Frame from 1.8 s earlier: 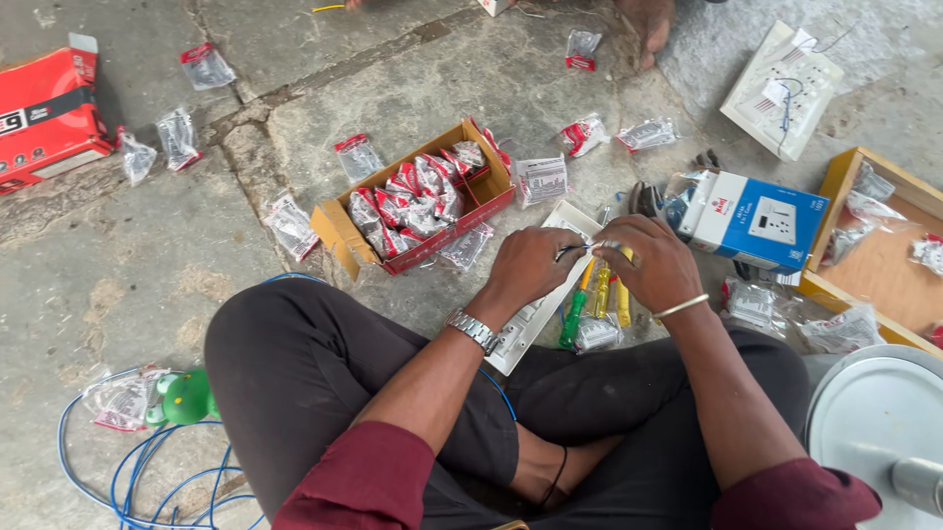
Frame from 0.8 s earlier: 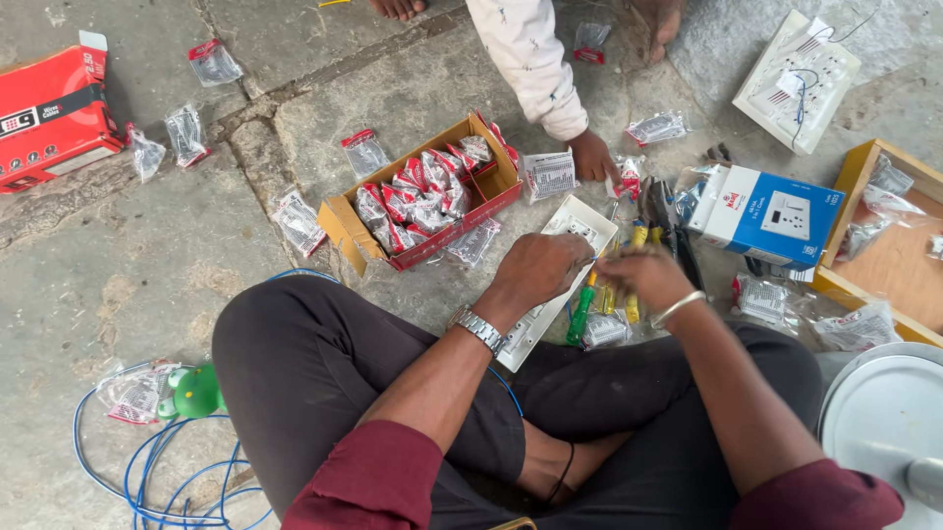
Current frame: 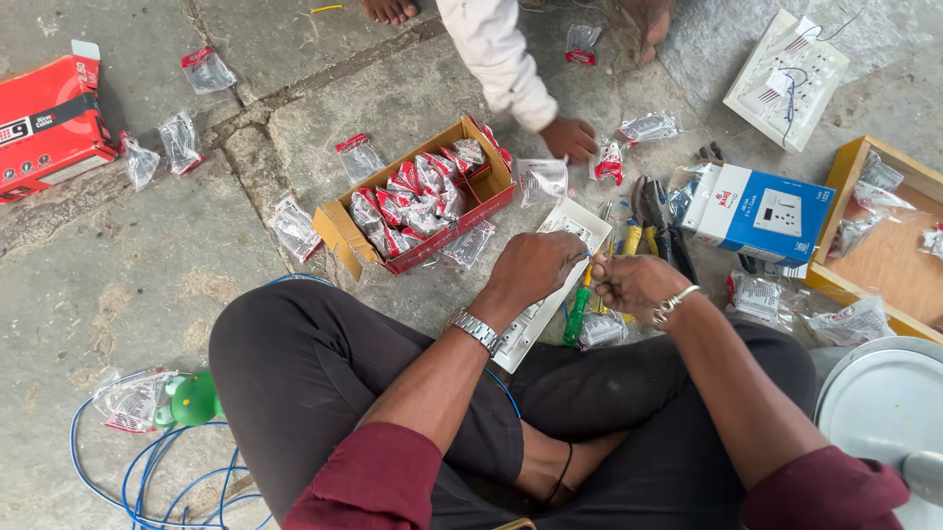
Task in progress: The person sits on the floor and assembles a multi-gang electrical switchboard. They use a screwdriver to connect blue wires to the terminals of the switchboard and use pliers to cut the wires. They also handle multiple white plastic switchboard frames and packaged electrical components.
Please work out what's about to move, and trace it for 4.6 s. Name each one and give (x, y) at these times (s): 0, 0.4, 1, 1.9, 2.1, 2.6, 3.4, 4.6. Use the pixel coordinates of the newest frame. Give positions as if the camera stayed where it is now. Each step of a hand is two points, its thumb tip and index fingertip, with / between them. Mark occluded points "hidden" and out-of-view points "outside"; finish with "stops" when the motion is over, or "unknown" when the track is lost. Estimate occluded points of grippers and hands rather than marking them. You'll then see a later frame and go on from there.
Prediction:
white multi-gang switchboard: (548, 284) (548, 284) (548, 284) (548, 284) (548, 284) (548, 284) (548, 284) (564, 266)
small yellow screwdriver: hidden (623, 264) (635, 260) (619, 263) (623, 260) (636, 246) (621, 257) (613, 261)
short blue wire: (589, 258) (588, 250) (589, 251) (585, 254) (586, 253) (570, 237) (571, 239) (555, 272)
left hand: (575, 258)/(578, 253) (583, 253)/(579, 249) (582, 257)/(579, 251) (583, 258)/(577, 254) (582, 260)/(578, 256) (570, 237)/(566, 228) (551, 208)/(544, 224) (570, 261)/(536, 223)
right hand: (598, 270)/(596, 266) (595, 256)/(599, 249) (607, 271)/(615, 245) (590, 269)/(599, 252) (592, 259)/(598, 257) (638, 243)/(645, 262) (599, 261)/(613, 261) (608, 268)/(605, 251)

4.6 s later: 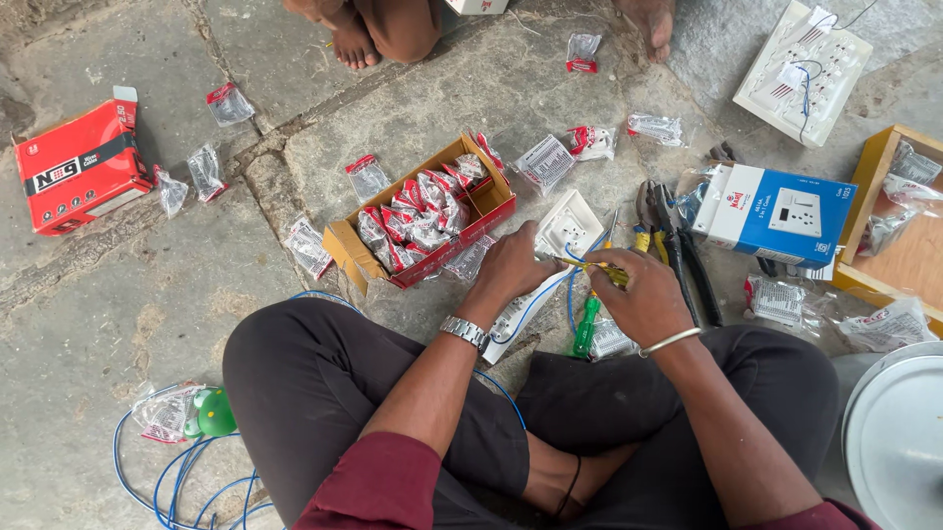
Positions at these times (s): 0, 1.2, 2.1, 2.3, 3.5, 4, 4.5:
small yellow screwdriver: (601, 269) (593, 265) (593, 267) (590, 268) (642, 243) (616, 259) (590, 243)
left hand: (565, 270)/(532, 234) (566, 270)/(534, 240) (568, 270)/(536, 239) (568, 270)/(535, 236) (565, 272)/(530, 241) (548, 239)/(552, 217) (550, 232)/(537, 227)
right hand: (596, 276)/(593, 259) (593, 261)/(606, 262) (598, 268)/(619, 273) (597, 266)/(616, 254) (637, 259)/(636, 241) (582, 267)/(579, 259) (584, 252)/(591, 233)

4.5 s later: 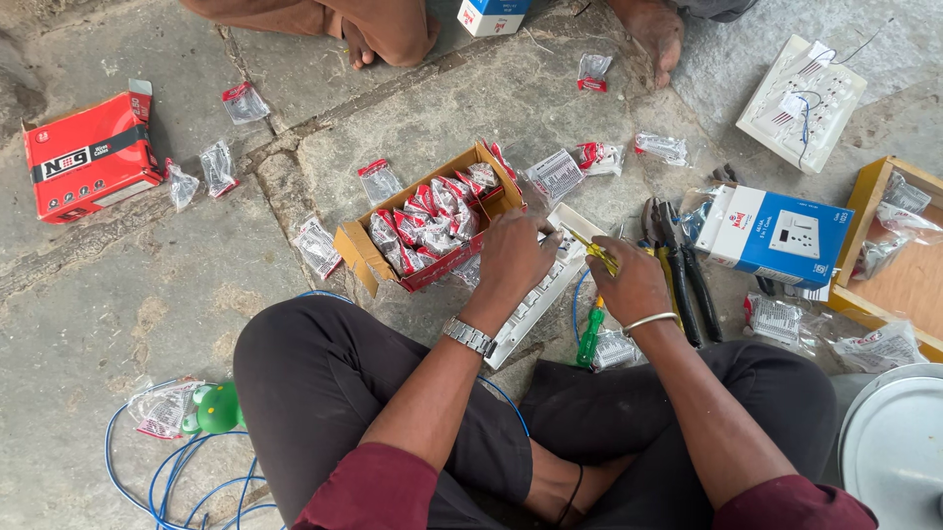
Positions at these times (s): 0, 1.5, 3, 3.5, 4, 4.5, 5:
white multi-gang switchboard: (545, 284) (545, 285) (568, 282) (567, 278) (578, 272) stops
small yellow screwdriver: (597, 252) (576, 242) (606, 246) (627, 236) (628, 244) (624, 245) (615, 252)
left hand: (558, 239)/(545, 234) (565, 243)/(549, 235) (574, 275)/(539, 227) (575, 270)/(566, 250) (587, 274)/(574, 246) (591, 274)/(577, 244) (596, 276)/(576, 249)
right hand: (591, 260)/(598, 241) (562, 252)/(568, 243) (583, 244)/(582, 246) (604, 257)/(613, 251) stops

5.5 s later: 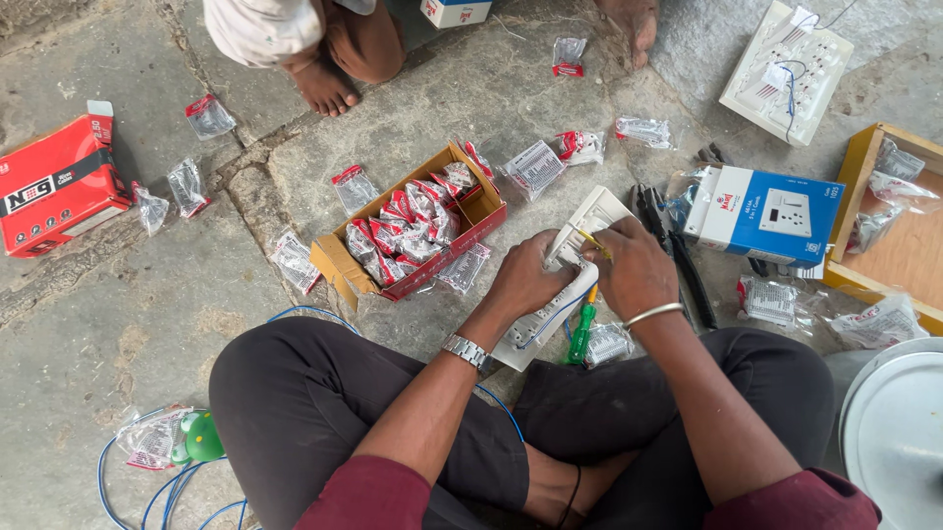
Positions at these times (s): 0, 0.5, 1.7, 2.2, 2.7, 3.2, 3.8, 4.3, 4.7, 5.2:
white multi-gang switchboard: (561, 278) (559, 278) (541, 305) stops
small yellow screwdriver: (595, 244) (597, 240) (582, 261) (618, 245) (591, 293) (569, 288) stops
left hand: (577, 274)/(569, 243) (563, 254)/(562, 238) (561, 276)/(549, 268) (559, 278)/(553, 271) (557, 275)/(554, 270) stops
right hand: (588, 255)/(590, 244) (587, 253)/(592, 246) (565, 277)/(575, 249) (611, 265)/(629, 241) (587, 304)/(580, 286) (590, 295)/(571, 285) (585, 284)/(581, 267) (588, 292)/(577, 285) (576, 289)/(596, 275) (588, 291)/(584, 265)

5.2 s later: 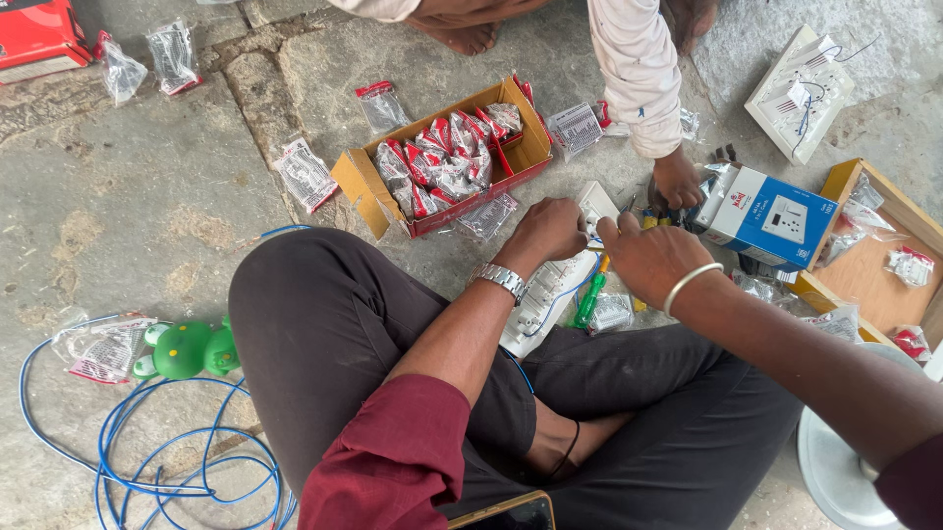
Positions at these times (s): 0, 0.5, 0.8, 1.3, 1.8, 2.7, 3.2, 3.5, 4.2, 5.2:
small yellow screwdriver: (600, 249) (599, 251) (597, 250) (606, 256) (604, 247) (611, 257) (602, 254) (618, 260) (627, 264) (619, 253)
right hand: (624, 259)/(622, 234) (615, 268)/(616, 259) (616, 259)/(613, 243) (619, 264)/(619, 259) (624, 254)/(625, 237) (619, 265)/(639, 263) (626, 275)/(621, 256) (614, 258)/(633, 271) (619, 270)/(627, 253) (608, 253)/(614, 255)

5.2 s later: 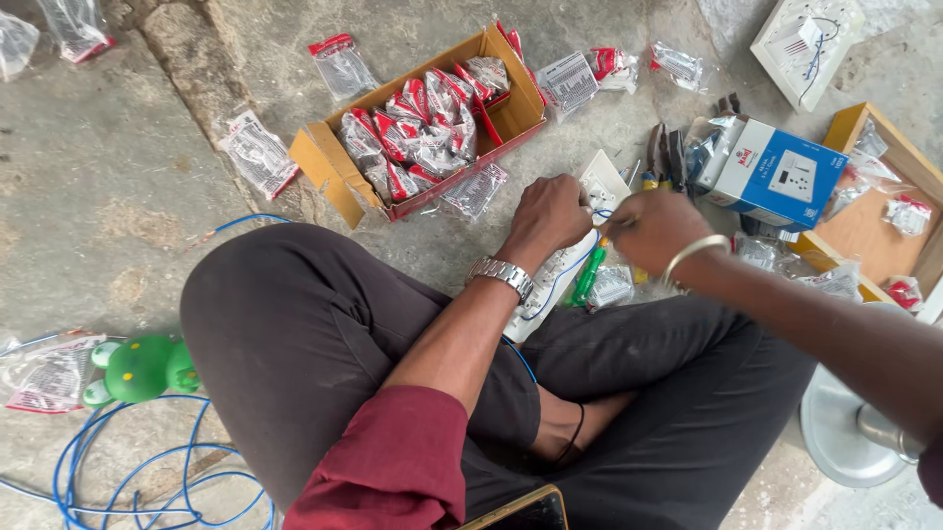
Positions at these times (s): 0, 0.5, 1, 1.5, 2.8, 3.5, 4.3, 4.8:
white multi-gang switchboard: (566, 250) (567, 248) (557, 252) (544, 248) (540, 227) stops
small yellow screwdriver: (613, 221) (606, 225) (601, 227) (637, 229) (632, 206) (622, 230) hidden hidden
black-handled pliers: (676, 165) (676, 165) (676, 165) (676, 165) (676, 165) (671, 187) (597, 220) (596, 217)
short blue wire: (591, 247) (591, 249) (584, 250) (565, 241) (559, 230) stops
left hand: (583, 208)/(579, 209) (585, 213)/(581, 211) (583, 214)/(588, 206) (539, 271)/(540, 206) (544, 222)/(531, 211) (548, 248)/(558, 237) (579, 171)/(568, 172) (595, 178)/(588, 171)
right hand: (605, 226)/(610, 226) (627, 253)/(614, 241) (601, 244)/(609, 235) (644, 238)/(649, 230) (633, 228)/(657, 207) (659, 235)/(705, 212) (597, 272)/(578, 241) (598, 272)/(596, 234)

